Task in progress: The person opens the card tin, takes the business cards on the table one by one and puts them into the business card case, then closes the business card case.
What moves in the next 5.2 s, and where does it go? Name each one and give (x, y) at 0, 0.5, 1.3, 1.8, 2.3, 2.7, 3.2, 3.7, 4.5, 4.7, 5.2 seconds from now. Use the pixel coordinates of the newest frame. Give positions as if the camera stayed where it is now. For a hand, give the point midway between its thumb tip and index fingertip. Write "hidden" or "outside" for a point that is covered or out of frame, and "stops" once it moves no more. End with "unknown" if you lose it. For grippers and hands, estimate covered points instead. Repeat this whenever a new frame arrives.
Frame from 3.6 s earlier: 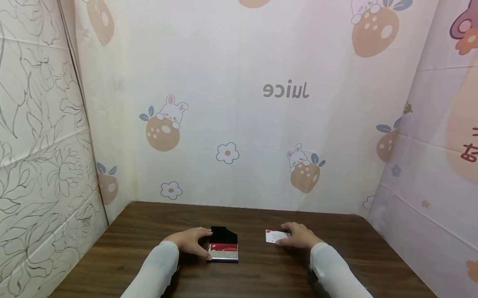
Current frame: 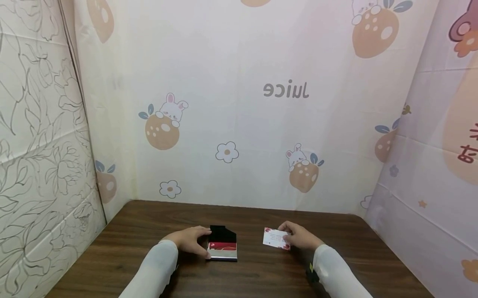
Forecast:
white business card with red corners: (276, 238) (273, 235) (250, 233) (230, 233) (223, 237) (222, 241) (222, 244) stops
right hand: (290, 236) (286, 233) (262, 229) (242, 229) (234, 233) (234, 238) (234, 244) (233, 248) (240, 248) (242, 250) (242, 254)

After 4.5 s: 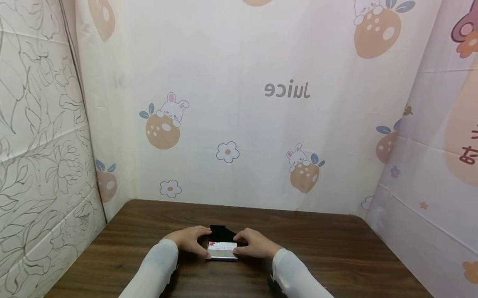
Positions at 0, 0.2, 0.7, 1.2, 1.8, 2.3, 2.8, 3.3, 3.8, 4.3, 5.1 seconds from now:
left hand: (217, 246) (217, 246) (217, 242) (216, 231) (219, 232) (219, 230) (220, 226) (220, 237) (219, 250) stops

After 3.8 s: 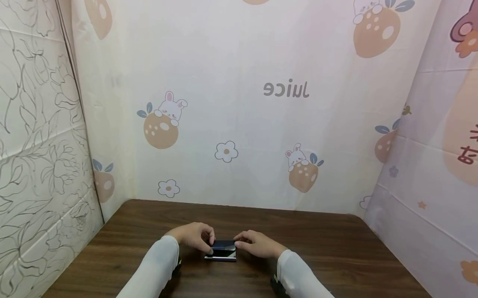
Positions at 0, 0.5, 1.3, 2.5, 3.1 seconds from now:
blue and silver business card case: (221, 250) (222, 251) (220, 251) (234, 250) (243, 249)
left hand: (218, 250) (219, 256) (217, 253) (230, 253) (239, 252)
right hand: (242, 244) (242, 246) (237, 253) (250, 253) (259, 252)

